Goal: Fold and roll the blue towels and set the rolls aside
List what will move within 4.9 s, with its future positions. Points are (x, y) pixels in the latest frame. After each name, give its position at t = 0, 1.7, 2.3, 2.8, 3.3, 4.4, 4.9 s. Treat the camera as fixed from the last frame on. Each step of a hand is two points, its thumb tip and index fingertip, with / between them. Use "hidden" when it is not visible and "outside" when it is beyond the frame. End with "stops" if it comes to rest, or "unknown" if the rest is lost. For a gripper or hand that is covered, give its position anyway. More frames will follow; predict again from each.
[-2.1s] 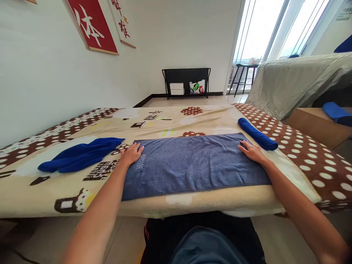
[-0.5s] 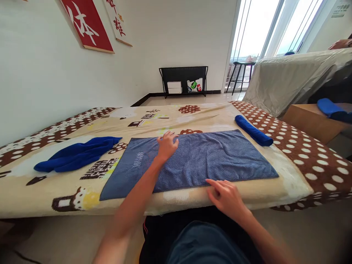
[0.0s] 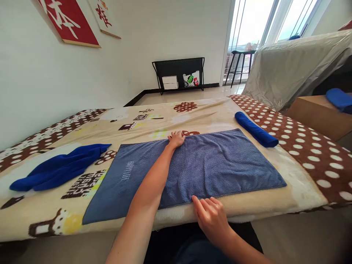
grey-blue towel with white lettering: (186, 169) (168, 111) (167, 109) (170, 120) (169, 112) (185, 174) (185, 175)
left hand: (185, 137)/(183, 136) (51, 39)/(50, 41) (69, 54)/(61, 58) (110, 82)/(107, 77) (95, 101)/(94, 101) (140, 219)/(138, 210) (141, 222)/(142, 221)
right hand: (198, 204)/(191, 198) (272, 9)/(255, 27) (229, 38)/(235, 39) (215, 59)/(220, 64) (232, 83)/(234, 74) (238, 196)/(236, 181) (240, 198)/(239, 184)

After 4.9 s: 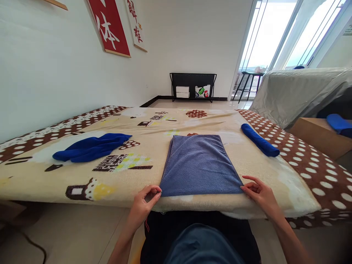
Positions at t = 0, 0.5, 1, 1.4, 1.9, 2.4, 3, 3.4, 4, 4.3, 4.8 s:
left hand: (161, 193)/(160, 194) (203, 173)/(205, 164) (227, 191)/(232, 182) (205, 177)/(209, 169) (177, 174)/(174, 167) (179, 146)/(172, 147) (172, 147)/(168, 148) (176, 145)/(176, 142) (182, 142)/(178, 139) (193, 142)/(192, 137) (181, 140)/(177, 137)
right hand: (243, 188)/(242, 179) (222, 166)/(220, 161) (200, 174)/(195, 167) (203, 173)/(199, 163) (221, 172)/(222, 163) (206, 153)/(207, 145) (207, 153)/(208, 145) (202, 152)/(205, 146) (211, 142)/(213, 140) (197, 142)/(195, 138) (213, 140)/(216, 138)

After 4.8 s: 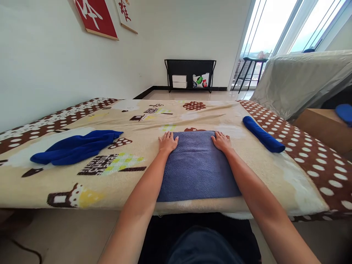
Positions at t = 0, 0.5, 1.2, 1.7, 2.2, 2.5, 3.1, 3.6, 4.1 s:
left hand: (177, 137)/(173, 133) (195, 146)/(195, 140) (164, 198)/(169, 183) (190, 148)/(192, 140) (177, 136)/(174, 132) (176, 137)/(172, 133) (174, 141)/(171, 135) (170, 172)/(173, 161) (157, 205)/(166, 197)
right hand: (213, 136)/(215, 133) (196, 149)/(193, 143) (228, 194)/(226, 179) (193, 152)/(190, 143) (206, 135)/(208, 131) (211, 136)/(214, 132) (213, 141)/(218, 134) (222, 166)/(222, 155) (238, 199)/(229, 189)

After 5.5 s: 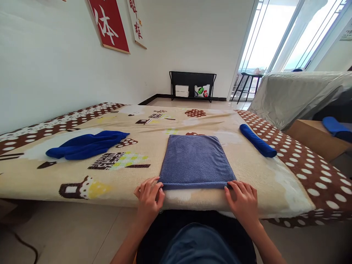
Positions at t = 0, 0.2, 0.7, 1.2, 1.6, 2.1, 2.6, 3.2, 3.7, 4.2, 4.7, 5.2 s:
left hand: (162, 188)/(164, 186) (179, 191)/(178, 187) (190, 195)/(196, 188) (179, 183)/(180, 180) (168, 183)/(170, 179) (157, 192)/(166, 186) (156, 190)/(161, 184) (154, 187)/(158, 185) (155, 190)/(158, 190) (188, 193)/(195, 186) (191, 192)/(191, 188) (174, 180)/(173, 181)
right hand: (228, 189)/(228, 184) (211, 200)/(213, 183) (200, 194)/(194, 188) (212, 183)/(208, 180) (230, 182)/(228, 179) (239, 187)/(235, 184) (238, 188)/(235, 183) (240, 185)/(237, 184) (239, 186)/(237, 187) (209, 193)/(204, 188) (207, 190)/(204, 187) (225, 182)/(221, 179)

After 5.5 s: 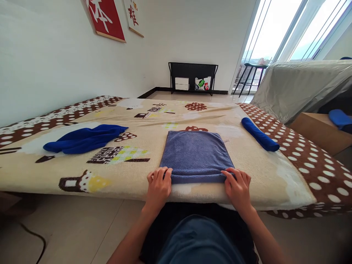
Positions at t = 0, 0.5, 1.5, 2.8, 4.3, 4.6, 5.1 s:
left hand: (170, 176)/(174, 171) (185, 183)/(190, 177) (172, 180)/(172, 168) (156, 185)/(164, 175) (191, 186)/(200, 177) (192, 189)/(198, 180) (184, 181)/(187, 171)
right hand: (226, 178)/(219, 173) (214, 182)/(207, 175) (229, 178)/(227, 168) (235, 183)/(231, 174) (208, 185)/(201, 178) (209, 187)/(205, 180) (218, 179)/(213, 170)

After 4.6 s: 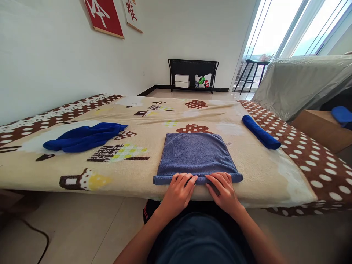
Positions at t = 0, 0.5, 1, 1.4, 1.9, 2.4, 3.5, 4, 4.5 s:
left hand: (193, 187)/(198, 178) (184, 179)/(187, 169) (183, 178)/(192, 169) (183, 172)/(182, 163) (160, 177)/(167, 170) (160, 178)/(168, 170) (177, 175)/(179, 167) (172, 167)/(175, 161) (180, 144)/(179, 142)
right hand: (209, 184)/(205, 178) (218, 177)/(213, 168) (212, 177)/(207, 169) (214, 169)/(213, 161) (232, 175)/(231, 168) (233, 176)/(229, 169) (215, 175)/(213, 165) (221, 168)/(217, 162) (212, 143)/(211, 140)

